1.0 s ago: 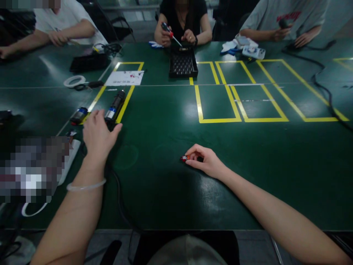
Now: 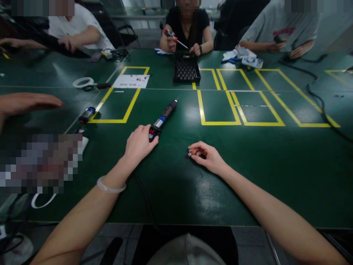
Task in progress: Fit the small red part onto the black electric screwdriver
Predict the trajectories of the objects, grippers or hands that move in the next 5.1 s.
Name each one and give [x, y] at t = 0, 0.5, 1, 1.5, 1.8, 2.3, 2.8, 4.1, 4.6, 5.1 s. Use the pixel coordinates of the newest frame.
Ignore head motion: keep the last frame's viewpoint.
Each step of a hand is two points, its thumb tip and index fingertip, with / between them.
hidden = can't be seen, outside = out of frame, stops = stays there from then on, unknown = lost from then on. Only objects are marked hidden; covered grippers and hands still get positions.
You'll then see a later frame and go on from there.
black electric screwdriver: [162, 121] [191, 133] [192, 134] [191, 133] [193, 132] [191, 128] [149, 114] [126, 110] stops
small red part: [190, 154] [187, 152] [189, 151] [188, 151] [188, 150] hidden hidden [146, 125] [177, 151] [181, 159]
left hand: [157, 136]/[151, 127] [183, 155]/[181, 138] [188, 155]/[188, 138] [189, 157]/[187, 137] [191, 152]/[186, 138] [182, 148]/[178, 135] [144, 130]/[138, 120] [147, 126]/[150, 125] [179, 155]/[177, 152] [182, 163]/[181, 160]
right hand: [192, 157]/[189, 150] [190, 155]/[191, 151] [188, 154]/[191, 153] [190, 152]/[191, 155] [192, 150]/[191, 154] [195, 148]/[192, 150] [194, 149]/[191, 151] [193, 150]/[190, 153] [185, 159]/[183, 152] [184, 162]/[181, 157]

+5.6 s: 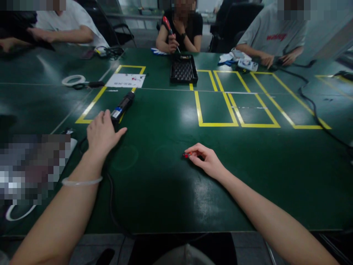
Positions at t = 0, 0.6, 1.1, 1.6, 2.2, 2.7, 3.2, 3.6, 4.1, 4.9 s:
black electric screwdriver: [121, 110] [129, 114] [169, 128] [177, 129] [178, 127] [180, 126] [164, 120] [125, 111] [117, 109] [118, 109]
small red part: [186, 155] [187, 154] [185, 153] [176, 147] [174, 147] [175, 146] [151, 136] [132, 130] [106, 122] [164, 139]
left hand: [131, 126]/[114, 114] [133, 130]/[124, 127] [167, 147]/[161, 135] [172, 152]/[168, 139] [174, 153]/[168, 137] [176, 149]/[169, 136] [157, 138]/[149, 125] [123, 125]/[112, 116] [113, 122]/[104, 121] [167, 145]/[163, 141]
right hand: [190, 157]/[185, 153] [189, 155]/[188, 153] [187, 156]/[189, 153] [177, 150]/[176, 149] [177, 149]/[173, 149] [181, 149]/[174, 146] [182, 145]/[177, 141] [181, 146]/[176, 144] [181, 146]/[176, 146] [178, 150]/[174, 146]

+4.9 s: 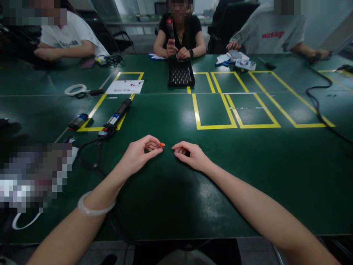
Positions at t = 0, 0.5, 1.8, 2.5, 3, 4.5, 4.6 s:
black electric screwdriver: [116, 118] [116, 118] [133, 120] [180, 134] [179, 134] [118, 116] [117, 117]
small red part: [162, 145] [169, 158] [171, 157] [173, 151] [172, 151] hidden hidden
left hand: [164, 151]/[161, 146] [168, 162]/[166, 159] [133, 136]/[124, 132] [173, 156]/[169, 146] [173, 156]/[169, 144] [117, 131]/[107, 125] [115, 131]/[106, 124]
right hand: [175, 155]/[172, 151] [171, 162]/[170, 158] [175, 158]/[172, 157] [176, 155]/[175, 156] [175, 154]/[173, 155] [182, 149]/[178, 150] [182, 149]/[178, 150]

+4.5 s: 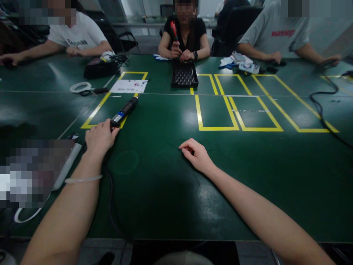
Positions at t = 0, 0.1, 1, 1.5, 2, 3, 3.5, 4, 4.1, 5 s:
black electric screwdriver: [122, 115] [121, 115] [119, 116] [119, 116] [119, 116] [119, 116] [122, 116] [160, 127] [169, 131] [180, 139]
small red part: hidden hidden [109, 125] [157, 139] [169, 154] [173, 157] [173, 157] [174, 155] stops
left hand: [120, 129]/[111, 123] [118, 129]/[110, 122] [114, 127]/[110, 126] [158, 141]/[157, 135] [170, 157]/[168, 154] [119, 131]/[105, 124] [120, 130]/[111, 127] [154, 142]/[149, 132] [161, 147]/[156, 136] [174, 159]/[173, 145]
right hand: [184, 150]/[180, 150] [184, 149]/[180, 150] [183, 150]/[179, 151] [182, 151]/[179, 151] [175, 158]/[174, 153] [175, 160]/[176, 157] [175, 160]/[176, 158] [176, 158]/[176, 157] stops

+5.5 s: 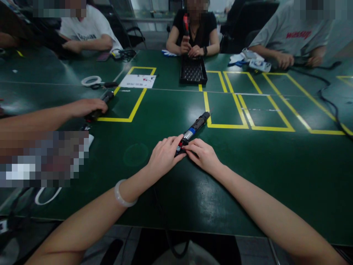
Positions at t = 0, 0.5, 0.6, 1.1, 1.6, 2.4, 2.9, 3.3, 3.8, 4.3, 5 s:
black electric screwdriver: [192, 131] [194, 129] [191, 129] [150, 112] [129, 108] [131, 108] [131, 108] [131, 108] [128, 109] [156, 115] [191, 129]
small red part: [184, 148] hidden hidden hidden hidden [150, 123] [180, 146] [184, 149] [184, 150] [184, 150] [183, 147]
left hand: [184, 154]/[182, 136] [182, 147]/[181, 132] [179, 145]/[178, 131] [145, 127]/[137, 117] [126, 121]/[116, 114] [151, 122]/[151, 121] [180, 150]/[180, 146] [171, 141]/[169, 135] [127, 123]/[117, 117] [152, 131]/[146, 120] [182, 151]/[180, 138]

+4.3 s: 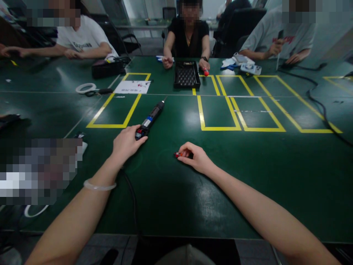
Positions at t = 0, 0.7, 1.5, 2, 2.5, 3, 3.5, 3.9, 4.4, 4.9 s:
black electric screwdriver: [149, 121] [183, 134] [184, 134] [185, 134] [186, 133] [158, 123] [121, 116] stops
small red part: [178, 155] [177, 152] [176, 151] [176, 151] [176, 151] [151, 142] [128, 135] [112, 130] [126, 123] [174, 149]
left hand: [147, 137]/[141, 126] [176, 156]/[174, 143] [176, 156]/[174, 143] [177, 156]/[174, 142] [177, 153]/[175, 140] [151, 140]/[146, 129] [120, 130]/[110, 122] [119, 130]/[110, 129] [130, 125]/[128, 123] [175, 153]/[176, 149]

